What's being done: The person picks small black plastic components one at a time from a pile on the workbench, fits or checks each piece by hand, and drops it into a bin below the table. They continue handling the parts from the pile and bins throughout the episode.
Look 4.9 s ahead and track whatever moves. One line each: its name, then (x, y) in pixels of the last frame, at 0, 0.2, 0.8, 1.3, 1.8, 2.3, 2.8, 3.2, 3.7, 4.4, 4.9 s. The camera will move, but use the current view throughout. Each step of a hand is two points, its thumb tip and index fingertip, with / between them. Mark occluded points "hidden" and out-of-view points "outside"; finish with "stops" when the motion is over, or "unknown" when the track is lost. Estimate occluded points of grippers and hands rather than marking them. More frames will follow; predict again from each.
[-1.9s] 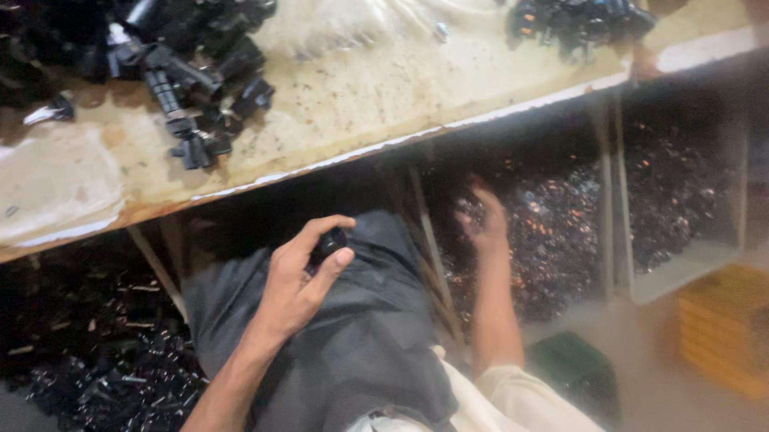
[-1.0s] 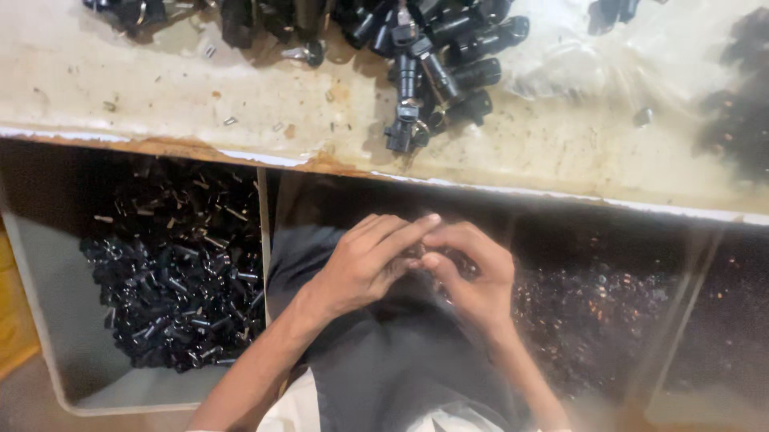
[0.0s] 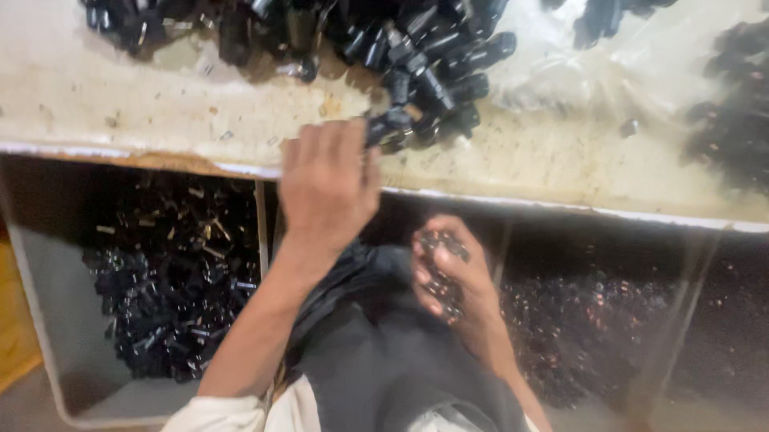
handful of small metal contact parts: (443, 271) (448, 274) (453, 278) (441, 275) (429, 261) (435, 271) (441, 279) (448, 270) (435, 266) (440, 273) (462, 269)
black lock barrel with keys: (383, 125) (364, 117) (411, 250) hidden hidden hidden hidden hidden hidden hidden hidden
black lock barrel with keys: hidden (388, 88) (388, 88) (388, 88) (388, 88) (392, 79) (383, 238) (403, 252) hidden hidden hidden
black lock barrel with keys: (431, 89) (431, 89) (431, 89) (431, 89) (431, 89) (431, 89) (431, 89) (431, 89) (431, 89) (418, 91) (410, 248)
left hand: (377, 144)/(358, 113) (360, 142)/(342, 104) (417, 263)/(428, 221) (410, 267)/(417, 213) (282, 224)/(293, 230) (400, 93)/(382, 30) (401, 247)/(399, 211) (409, 264)/(423, 212) (399, 262)/(400, 222) (415, 90)/(441, 78) (409, 260)/(420, 215)
right hand: (437, 251)/(429, 230) (447, 253)/(438, 228) (443, 258)/(447, 245) (416, 252)/(417, 243) (430, 227)/(409, 218) (438, 229)/(419, 211) (437, 247)/(429, 225) (420, 251)/(425, 238) (411, 242)/(409, 239) (440, 235)/(434, 218) (433, 254)/(440, 235)

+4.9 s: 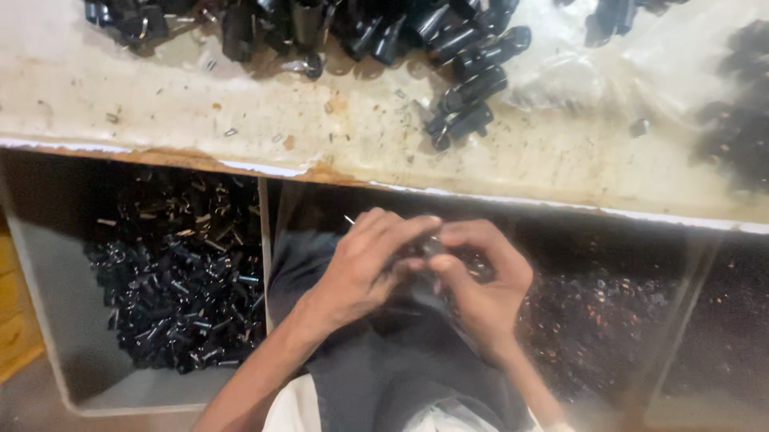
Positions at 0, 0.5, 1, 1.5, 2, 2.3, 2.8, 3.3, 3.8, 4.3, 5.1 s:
handful of small metal contact parts: (466, 270) (431, 281) (410, 289) (445, 256) (462, 270) (451, 267) (430, 255) (423, 274) (444, 265) (463, 278) (436, 261)
black lock barrel with keys: (470, 121) (470, 121) (473, 118) (380, 230) (418, 254) hidden hidden hidden hidden hidden hidden
black lock barrel with keys: (479, 88) (479, 88) (479, 88) (479, 88) (479, 88) (479, 88) (479, 88) (479, 88) (394, 148) (361, 164) (401, 248)
black lock barrel with keys: hidden hidden hidden hidden hidden hidden hidden hidden (417, 120) (400, 162) (400, 162)
left hand: (413, 259)/(425, 215) (377, 247)/(375, 238) (450, 156)/(452, 131) (394, 241)/(391, 209) (407, 269)/(429, 220) (416, 268)/(424, 212) (400, 254)/(401, 215) (414, 211)/(422, 186) (404, 161)/(413, 128) (387, 187)/(388, 145) (410, 261)/(410, 222)
right hand: (438, 255)/(445, 235) (439, 230)/(423, 227) (409, 246)/(386, 260) (453, 226)/(433, 208) (428, 262)/(442, 246) (422, 252)/(423, 243) (403, 239)/(404, 237) (423, 234)/(408, 225) (453, 234)/(435, 213) (483, 245)/(465, 226) (417, 242)/(415, 237)

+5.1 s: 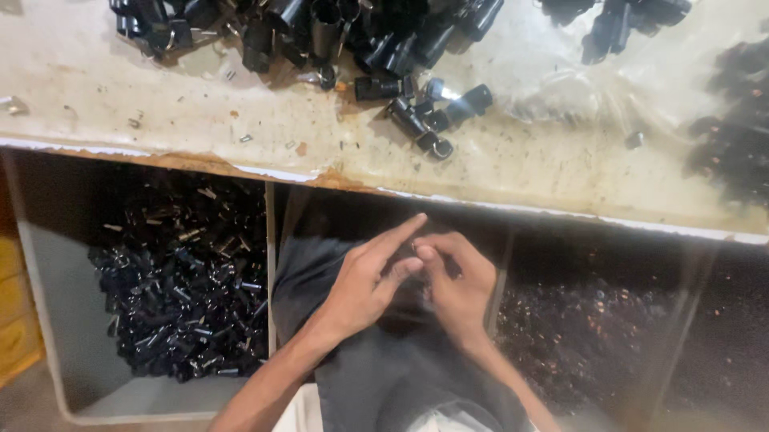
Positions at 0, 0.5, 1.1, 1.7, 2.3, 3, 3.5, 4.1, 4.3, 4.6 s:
handful of small metal contact parts: (440, 269) (441, 270) (457, 287) (456, 269) (461, 272) (447, 269) (439, 267) (462, 280) (447, 267) (434, 266)
black lock barrel with keys: (379, 88) (379, 88) (402, 234) (426, 259) (416, 255) (184, 233) hidden hidden hidden hidden
black lock barrel with keys: (408, 120) (408, 120) (408, 120) (408, 120) (408, 120) (408, 120) (391, 237) (413, 263) hidden hidden
left hand: (414, 268)/(415, 230) (343, 184)/(340, 162) (422, 250)/(423, 209) (429, 285)/(448, 228) (407, 270)/(430, 218) (270, 211)/(263, 212) (415, 248)/(385, 214) (418, 278)/(436, 227) (408, 277)/(428, 220) (397, 263)/(401, 236)
right hand: (421, 249)/(419, 245) (446, 228)/(424, 227) (465, 249)/(446, 249) (443, 242)/(445, 222) (423, 260)/(433, 245) (382, 229)/(391, 204) (448, 245)/(431, 218) (426, 267)/(436, 259) (420, 253)/(423, 254) (433, 236)/(421, 237)

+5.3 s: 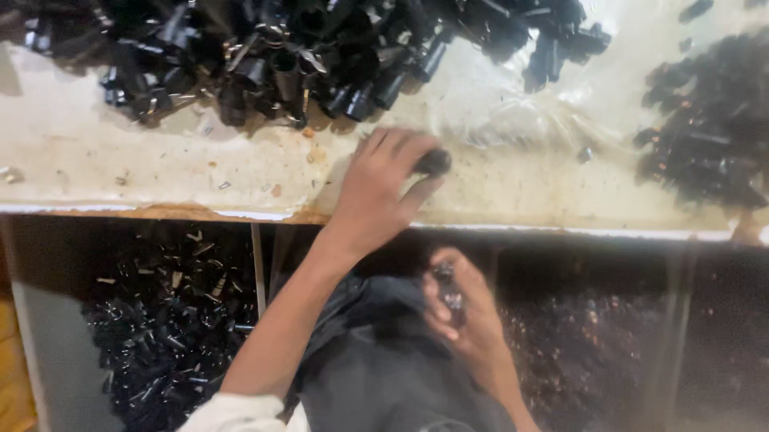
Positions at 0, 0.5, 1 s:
handful of small metal contact parts: (449, 294) (450, 276) (437, 296)
black lock barrel with keys: (429, 161) (398, 266) hidden
left hand: (430, 171)/(430, 141) (408, 287)/(412, 236) (394, 291)/(409, 236)
right hand: (460, 257)/(433, 255) (433, 273)/(439, 256) (407, 276)/(413, 267)

